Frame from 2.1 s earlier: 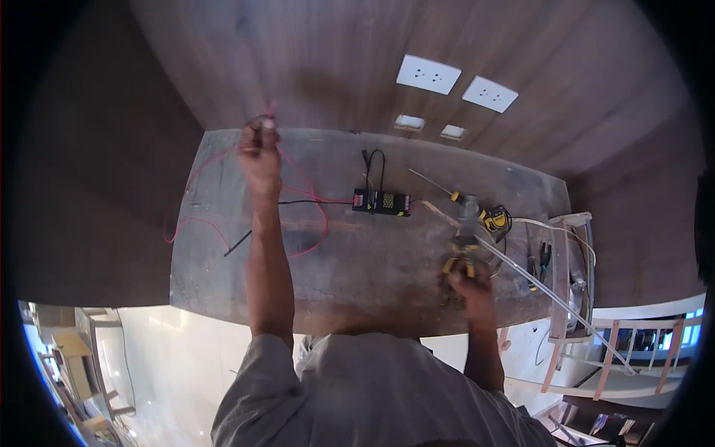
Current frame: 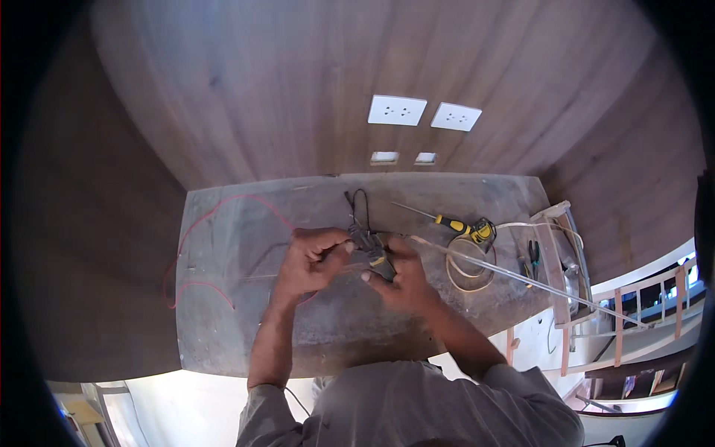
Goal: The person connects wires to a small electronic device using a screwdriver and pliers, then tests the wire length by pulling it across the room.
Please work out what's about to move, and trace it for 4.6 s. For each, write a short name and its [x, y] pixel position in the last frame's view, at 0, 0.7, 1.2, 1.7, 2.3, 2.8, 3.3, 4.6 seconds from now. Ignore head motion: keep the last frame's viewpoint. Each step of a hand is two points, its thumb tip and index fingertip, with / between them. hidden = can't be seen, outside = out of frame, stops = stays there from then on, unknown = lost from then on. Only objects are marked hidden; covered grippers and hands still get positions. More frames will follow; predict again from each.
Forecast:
black and yellow pliers: [372, 250] [358, 230] [368, 213] [362, 213] [364, 194] [352, 229] [347, 203] [369, 212]
short red wire: [341, 248] [327, 221] [339, 219] [340, 216] hidden hidden hidden [350, 196]
left hand: [345, 243]/[350, 238] [335, 225]/[336, 229] [342, 218]/[343, 221] [341, 210]/[337, 215] [338, 220]/[342, 218] [343, 209]/[339, 209] [307, 207]/[304, 209] [364, 212]/[338, 205]
right hand: [370, 269]/[374, 251] [370, 254]/[375, 241] [384, 223]/[387, 210] [376, 241]/[388, 236] [371, 180]/[366, 156] [354, 257]/[356, 242] [359, 206]/[364, 196] [358, 232]/[355, 225]

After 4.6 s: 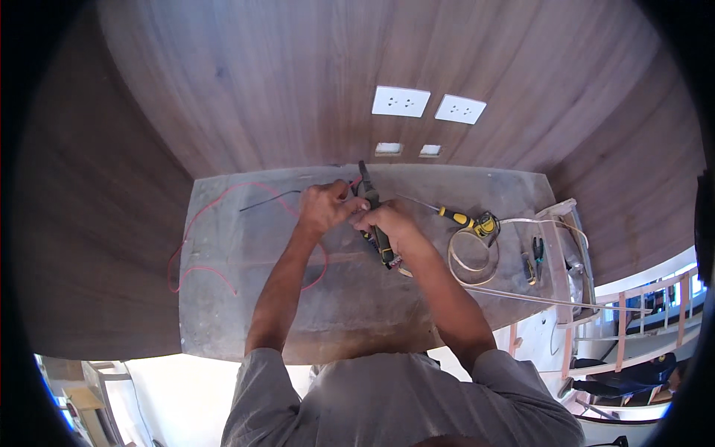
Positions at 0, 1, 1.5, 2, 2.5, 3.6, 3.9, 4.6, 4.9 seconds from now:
black and yellow pliers: [371, 201] [378, 197] [370, 189] [376, 194] [404, 173] [458, 226] [464, 226] [430, 205] [433, 201]
short red wire: [353, 186] [350, 190] [340, 197] [348, 197] [355, 196] [327, 151] stops
short black wire: [279, 196] [279, 196] [279, 196] [279, 196] [279, 196] [279, 196] [311, 166] [386, 158] [407, 164]
left hand: [366, 201]/[341, 194] [355, 189]/[356, 187] [346, 180]/[349, 181] [363, 196]/[351, 174] [365, 190]/[340, 181] [291, 163]/[278, 160] [284, 147]/[284, 142] [389, 165]/[394, 153] [401, 175]/[412, 161]
right hand: [359, 221]/[357, 214] [380, 212]/[375, 200] [375, 204]/[381, 197] [370, 216]/[367, 214] [375, 195]/[373, 191] [443, 237]/[444, 236] [462, 235]/[453, 231] [416, 223]/[419, 215] [418, 224]/[420, 214]

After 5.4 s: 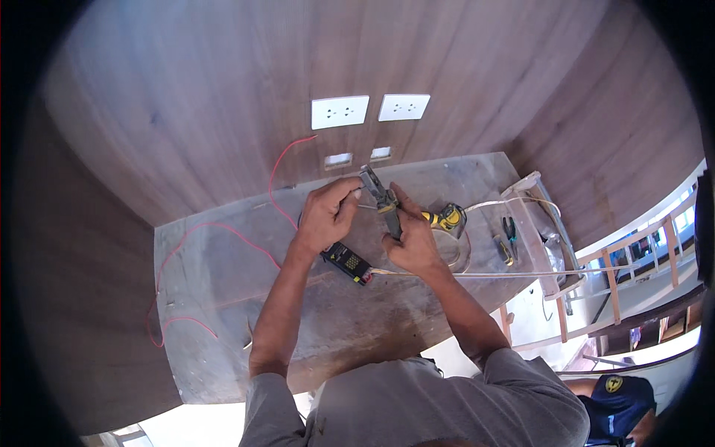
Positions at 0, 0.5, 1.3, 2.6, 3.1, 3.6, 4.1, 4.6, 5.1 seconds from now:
black and yellow pliers: [387, 206] [388, 210] [386, 203] [394, 185] [392, 209] [388, 188] [382, 199] [412, 175] [407, 186]
short black wire: [357, 189] [361, 192] [348, 182] [335, 220] [315, 195] [332, 188] [359, 179] [305, 217] [316, 207]
left hand: [354, 189]/[359, 179] [360, 196]/[366, 186] [365, 187]/[363, 188] [371, 216]/[371, 222] [373, 181]/[372, 185] [366, 219]/[366, 227] [371, 193]/[360, 179] [351, 195]/[330, 195] [278, 199]/[275, 191]
right hand: [391, 232]/[389, 202] [391, 234]/[388, 219] [383, 219]/[384, 210] [400, 181]/[394, 163] [390, 233]/[395, 228] [390, 184]/[389, 174] [367, 221]/[376, 229] [384, 188]/[385, 192] [403, 199]/[417, 187]

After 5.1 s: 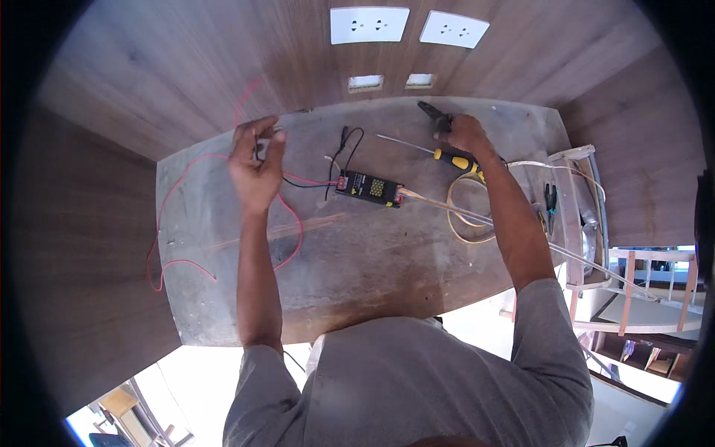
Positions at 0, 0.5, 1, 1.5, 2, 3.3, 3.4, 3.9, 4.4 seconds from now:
short red wire: [238, 116] [238, 116] [211, 140] [324, 105] [355, 98] [357, 91] [358, 93] [355, 90] [350, 89]
short black wire: [279, 173] [270, 172] [261, 178] [286, 119] [333, 45] [337, 40] [338, 39] [337, 39] [344, 39]
left hand: [279, 128]/[276, 118] [256, 158]/[260, 156] [239, 172]/[247, 163] [291, 83]/[298, 90] [337, 43]/[330, 46] [343, 36]/[333, 40] stops
right hand: [437, 135]/[454, 125] [378, 162]/[382, 151] [226, 120]/[229, 126] [351, 58]/[336, 60] [365, 51]/[352, 63] [367, 52]/[352, 62] [367, 53]/[352, 66] [367, 53]/[351, 63] [369, 42]/[361, 57]

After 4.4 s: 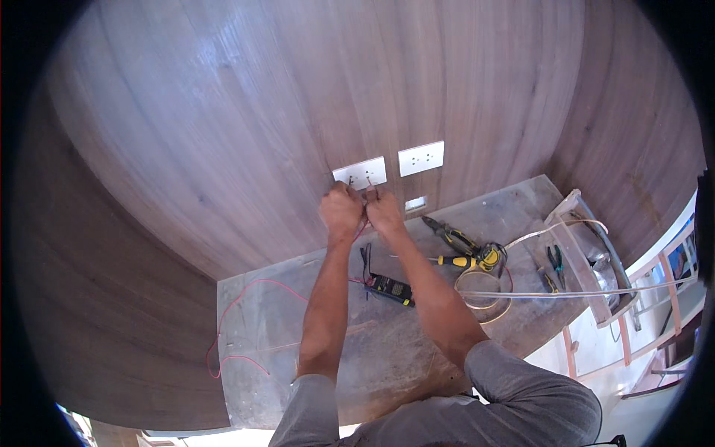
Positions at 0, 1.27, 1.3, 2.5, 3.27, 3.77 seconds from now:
small black power supply: [390, 289] [390, 289] [390, 289] [381, 288] [366, 288] [387, 302]
long thin LED strip: [547, 295] [547, 295] [547, 295] [547, 295] [611, 292] [530, 319]
short red wire: [362, 226] [362, 227] [361, 228] [291, 216] [277, 231] [266, 244]
left hand: [350, 185]/[345, 189] [349, 186]/[346, 190] [349, 186]/[346, 190] [375, 269]/[351, 271] [356, 279]/[340, 276] [371, 287]/[346, 291]
right hand: [368, 185]/[366, 198] [365, 188]/[368, 193] [366, 188]/[369, 193] [577, 320]/[565, 323] [645, 273]/[636, 282] [640, 291]/[647, 276]

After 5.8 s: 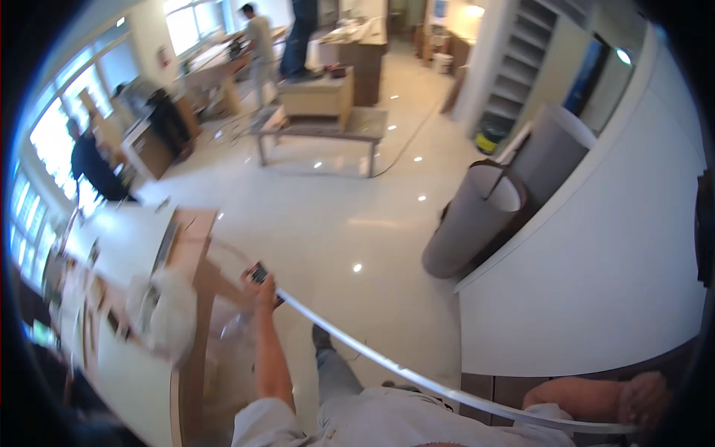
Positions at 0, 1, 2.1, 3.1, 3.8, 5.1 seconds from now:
small black power supply: [261, 277] [327, 137] [268, 130] [203, 160] [184, 116] [231, 51]
long thin LED strip: [419, 379] [407, 170] [364, 125] [357, 148] [303, 152] [267, 101]
short red wire: hidden [314, 102] [245, 88] [181, 105] [168, 84] [230, 40]
short black wire: hidden [311, 104] [243, 109] [164, 152] [161, 107] [229, 38]
left hand: [272, 272]/[252, 266] [334, 133]/[321, 128] [273, 125]/[258, 127] [204, 155]/[188, 160] [186, 111]/[175, 115] [233, 50]/[230, 47]

